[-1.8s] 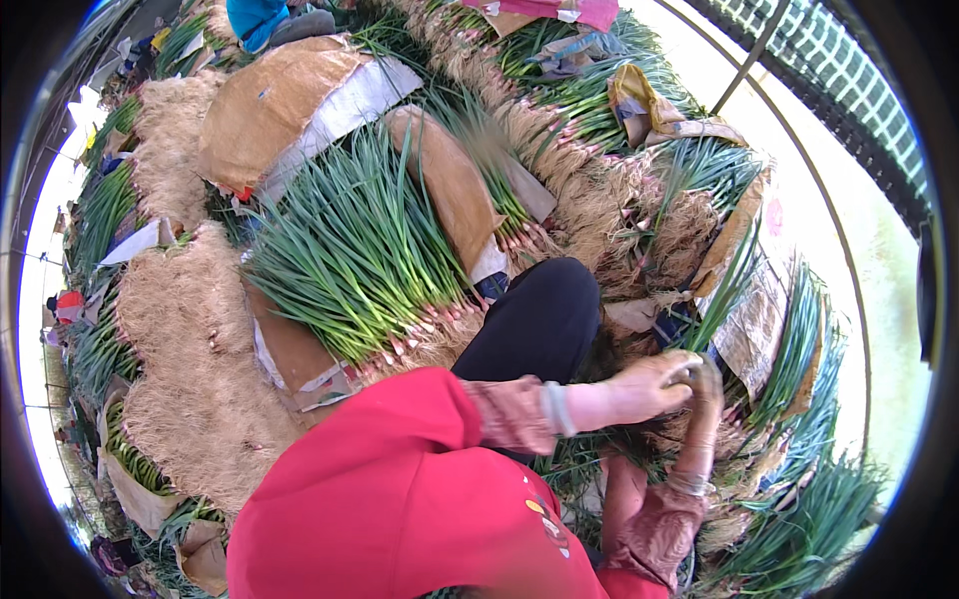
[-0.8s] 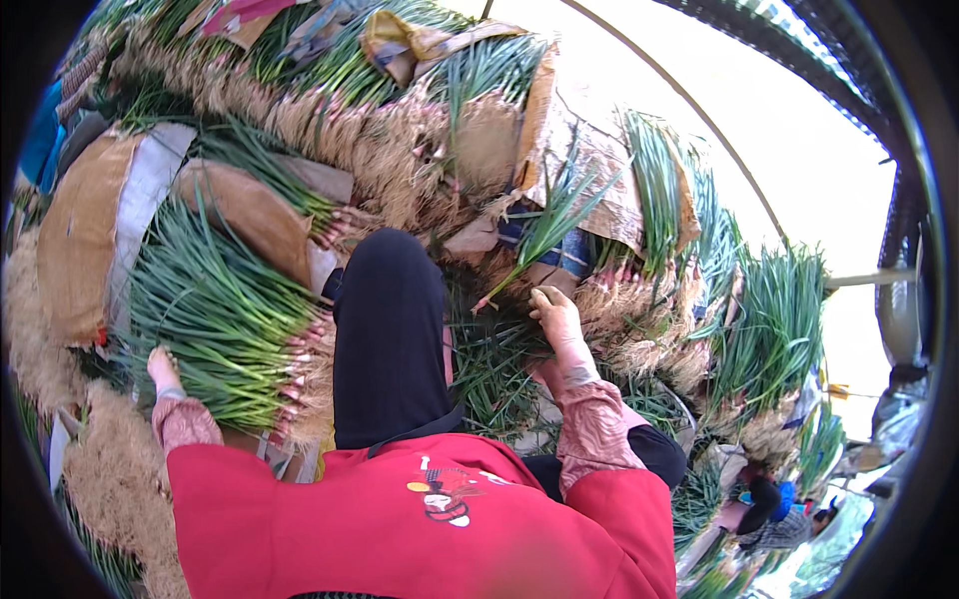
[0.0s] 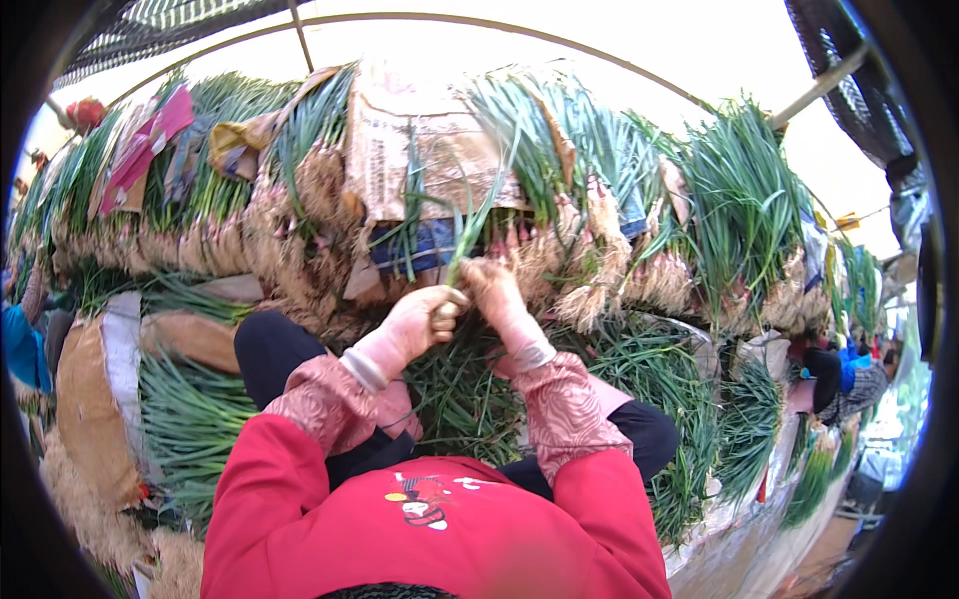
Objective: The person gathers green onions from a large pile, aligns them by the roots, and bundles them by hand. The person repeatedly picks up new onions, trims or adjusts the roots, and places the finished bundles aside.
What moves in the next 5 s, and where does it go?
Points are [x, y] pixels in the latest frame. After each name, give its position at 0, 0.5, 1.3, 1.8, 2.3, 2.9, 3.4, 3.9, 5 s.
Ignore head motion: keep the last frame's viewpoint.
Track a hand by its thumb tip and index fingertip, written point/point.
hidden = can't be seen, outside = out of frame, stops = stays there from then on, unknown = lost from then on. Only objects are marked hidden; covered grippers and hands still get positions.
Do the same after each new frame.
bunch of green onions: [465, 247] [432, 234] [441, 297] [441, 321] [366, 173] [364, 191] [398, 209] [424, 244] [419, 242]
left hand: [450, 287]/[464, 300] [446, 277]/[463, 282] [448, 338]/[454, 351] [432, 362]/[441, 381] [374, 228]/[398, 247] [383, 225]/[396, 206] [414, 241]/[429, 237] [437, 270]/[460, 267] [433, 269]/[435, 278]
right hand: [461, 269]/[458, 273] [480, 272]/[486, 270] [478, 296]/[466, 311] [488, 317]/[483, 339] [533, 219]/[564, 198] [513, 224]/[531, 224] [485, 268]/[488, 269] [523, 238]/[518, 249] [442, 256]/[447, 267]

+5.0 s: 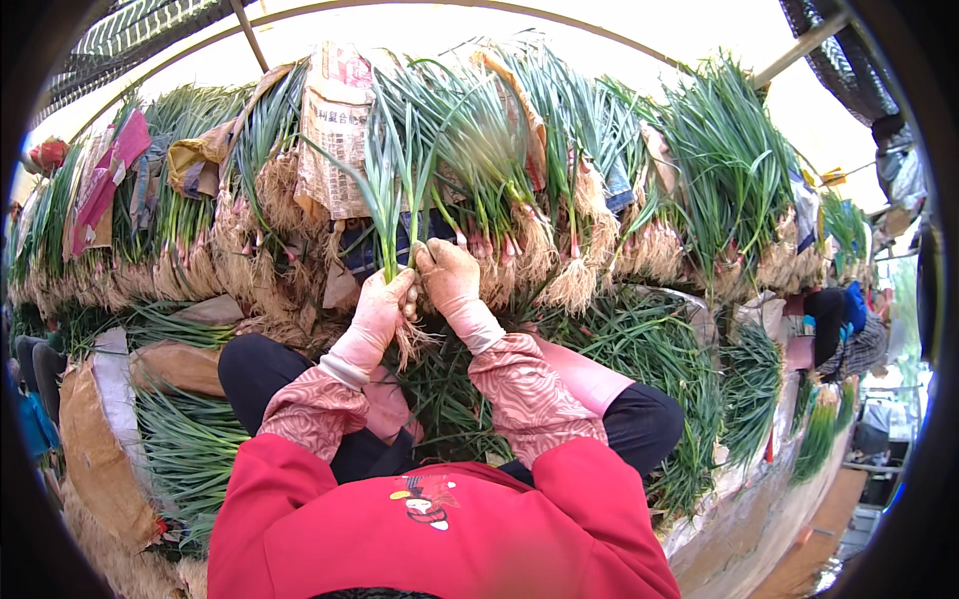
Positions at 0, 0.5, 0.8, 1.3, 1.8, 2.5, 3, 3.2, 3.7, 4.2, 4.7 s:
bunch of green onions: [393, 240] [369, 237] [390, 245] [372, 229] [309, 184] [354, 219] [404, 257] [400, 261] [390, 260] [375, 219] [421, 221]
left hand: [410, 269]/[413, 278] [402, 268]/[412, 270] [408, 283]/[413, 288] [385, 270]/[394, 264] [343, 216]/[351, 205] [386, 244]/[406, 237] [434, 289]/[451, 289] [436, 296]/[443, 307] [421, 288]/[434, 291] [402, 276]/[415, 264] [445, 275]/[449, 283]
right hand: [419, 253]/[426, 263] [426, 264]/[439, 266] [422, 277]/[414, 289] [457, 336]/[462, 317] [435, 379]/[438, 379] [513, 201]/[518, 202] [460, 333]/[457, 320] [437, 281]/[433, 276] [472, 359]/[479, 352] [528, 204]/[525, 204] [449, 271]/[457, 273]

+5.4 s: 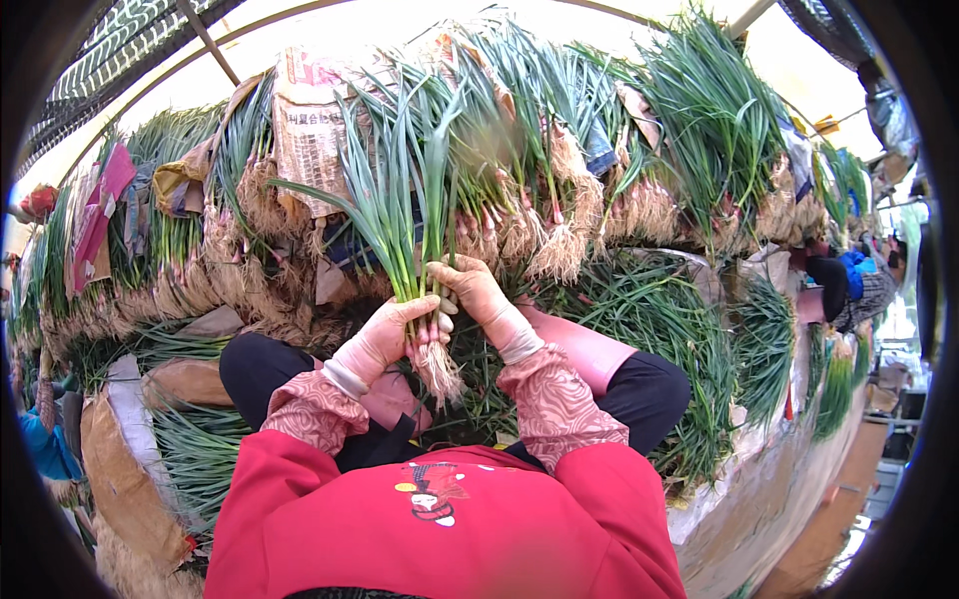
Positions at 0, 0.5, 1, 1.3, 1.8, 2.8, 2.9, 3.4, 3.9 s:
bunch of green onions: [405, 262] [399, 249] [350, 222] [376, 234] [381, 242] [365, 225] [372, 234] [396, 257] [393, 250]
single green onion: hidden hidden hidden hidden hidden [494, 166] [495, 173] [455, 227] [447, 227]
left hand: [431, 298]/[448, 307] [424, 286]/[438, 289] [389, 253]/[404, 249] [415, 263]/[425, 261] [412, 268]/[425, 267] [405, 263]/[419, 260] [412, 265]/[425, 261] [429, 291]/[436, 293] [430, 289]/[429, 288]
right hand: [435, 261]/[432, 271] [447, 252]/[437, 257] [488, 172]/[503, 177] [422, 275]/[437, 271] [427, 233]/[422, 236] [523, 200]/[526, 209] [510, 212]/[515, 222] [455, 247]/[444, 248] [468, 243]/[463, 235]

